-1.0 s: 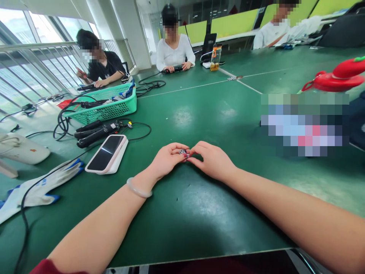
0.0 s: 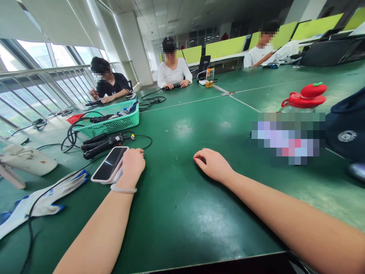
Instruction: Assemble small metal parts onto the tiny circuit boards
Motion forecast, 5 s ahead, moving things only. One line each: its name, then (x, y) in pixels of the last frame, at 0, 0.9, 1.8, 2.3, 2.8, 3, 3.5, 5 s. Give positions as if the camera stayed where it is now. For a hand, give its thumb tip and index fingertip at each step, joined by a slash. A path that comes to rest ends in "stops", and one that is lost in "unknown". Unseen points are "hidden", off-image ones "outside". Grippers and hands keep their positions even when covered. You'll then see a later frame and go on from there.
right hand: (196, 158)/(195, 161) (190, 170)/(187, 167) (192, 161)/(193, 166) (192, 162)/(194, 167) (191, 164)/(193, 167) (192, 168)/(193, 170) (193, 165)/(194, 167) (190, 164)/(189, 167)

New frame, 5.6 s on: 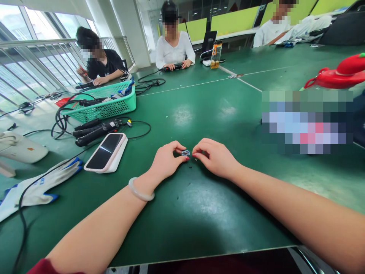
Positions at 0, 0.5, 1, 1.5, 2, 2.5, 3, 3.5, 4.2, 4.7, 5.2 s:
tiny blue circuit board: (186, 153) (185, 150) (187, 152) (188, 152) (187, 150) (189, 153) (189, 155) (191, 157) (191, 155) (181, 152) (163, 147)
left hand: (190, 159)/(187, 153) (188, 155)/(185, 149) (192, 157)/(185, 152) (195, 158)/(187, 153) (193, 155)/(185, 151) (195, 159)/(188, 153) (195, 161)/(188, 155) (197, 166)/(189, 158) (195, 162)/(191, 154) (184, 154)/(187, 149) (147, 148)/(149, 145)
right hand: (195, 153)/(194, 156) (193, 157)/(194, 159) (195, 153)/(195, 155) (196, 151)/(196, 154) (197, 156)/(197, 156) (197, 154)/(197, 157) (204, 155)/(203, 155) (198, 154)/(198, 157) (195, 157)/(195, 155) (191, 157)/(196, 156) (203, 145)/(205, 150)

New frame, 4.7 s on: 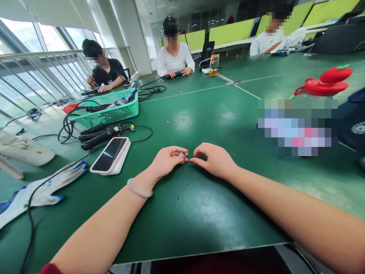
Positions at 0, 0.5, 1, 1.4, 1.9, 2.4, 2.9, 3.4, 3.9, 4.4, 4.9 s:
tiny blue circuit board: (181, 155) (165, 150) (152, 146) (160, 148) (172, 150) (186, 152) (190, 155) (191, 155) (184, 152) (188, 157) (188, 156)
left hand: (185, 157)/(187, 151) (150, 151)/(151, 149) (156, 145)/(159, 144) (176, 142)/(178, 139) (184, 148)/(188, 146) (186, 155)/(191, 148) (191, 159)/(195, 150) (193, 160)/(196, 151) (188, 156)/(188, 152) (192, 162)/(192, 154) (192, 163)/(189, 155)
right hand: (191, 159)/(195, 158) (202, 148)/(204, 153) (199, 152)/(201, 157) (195, 164)/(193, 158) (193, 165)/(189, 158) (195, 158)/(194, 161) (196, 156)/(194, 159) (194, 156)/(195, 160) (199, 161)/(201, 163) (195, 157)/(195, 160) (195, 158)/(192, 159)

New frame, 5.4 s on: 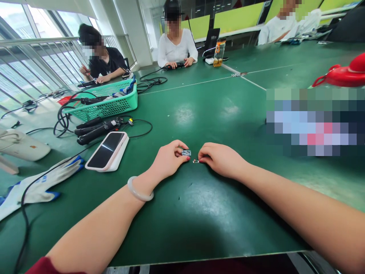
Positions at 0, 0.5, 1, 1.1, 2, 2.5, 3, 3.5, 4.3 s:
left hand: (189, 158)/(187, 150) (192, 159)/(190, 151) (189, 157)/(189, 151) (189, 157)/(188, 151) (189, 158)/(188, 153) (197, 165)/(192, 158) (186, 154)/(184, 149) (193, 158)/(187, 152) (195, 158)/(188, 152)
right hand: (200, 158)/(200, 162) (198, 161)/(200, 164) (197, 164)/(196, 165) (195, 164)/(195, 166) (194, 164)/(195, 167) (196, 157)/(194, 160) (191, 163)/(189, 161) (194, 153)/(195, 154) (197, 153)/(192, 152)

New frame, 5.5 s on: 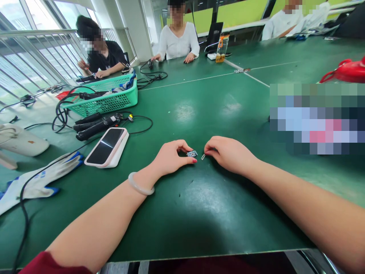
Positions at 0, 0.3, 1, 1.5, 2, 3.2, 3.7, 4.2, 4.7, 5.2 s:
tiny blue circuit board: (192, 154) (192, 154) (192, 154) (192, 155) (193, 156) (188, 148) hidden hidden hidden (187, 145)
small metal clip: (203, 156) (202, 158) (201, 161) (200, 160) (196, 154) hidden hidden hidden hidden hidden
left hand: (198, 162)/(191, 155) (197, 162)/(191, 155) (197, 162)/(191, 155) (197, 162)/(191, 156) (199, 164)/(192, 157) (192, 150)/(196, 145) (142, 140)/(146, 137) unknown
right hand: (208, 151)/(207, 156) (206, 154)/(202, 155) (204, 156)/(206, 162) (205, 157)/(206, 161) (201, 152)/(200, 156) (192, 154)/(198, 152) (210, 133)/(211, 145) (210, 132)/(212, 145) (201, 141)/(204, 151) (195, 155)/(192, 142)

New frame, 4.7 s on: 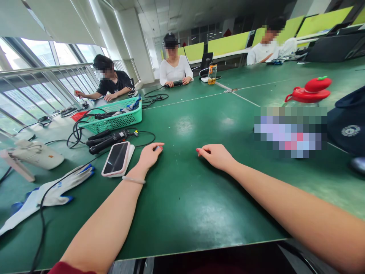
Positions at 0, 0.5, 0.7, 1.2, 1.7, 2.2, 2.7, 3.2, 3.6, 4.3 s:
tiny blue circuit board: hidden (185, 154) (186, 154) (187, 155) (189, 156) (191, 158) (191, 158) (188, 157) (191, 159) (193, 161)
left hand: (163, 148)/(165, 145) (188, 153)/(191, 149) (186, 151)/(189, 146) (184, 153)/(188, 150) (188, 160)/(193, 151) (193, 163)/(195, 153) (193, 163)/(195, 152) (190, 161)/(192, 155) (194, 164)/(193, 158) (194, 165)/(192, 158)
right hand: (197, 150)/(200, 159) (193, 163)/(190, 152) (191, 164)/(187, 153) (198, 161)/(197, 164) (199, 155)/(195, 153) (195, 155)/(196, 160) (194, 158)/(195, 161) (203, 163)/(204, 166) (196, 159)/(196, 162) (198, 158)/(197, 160)

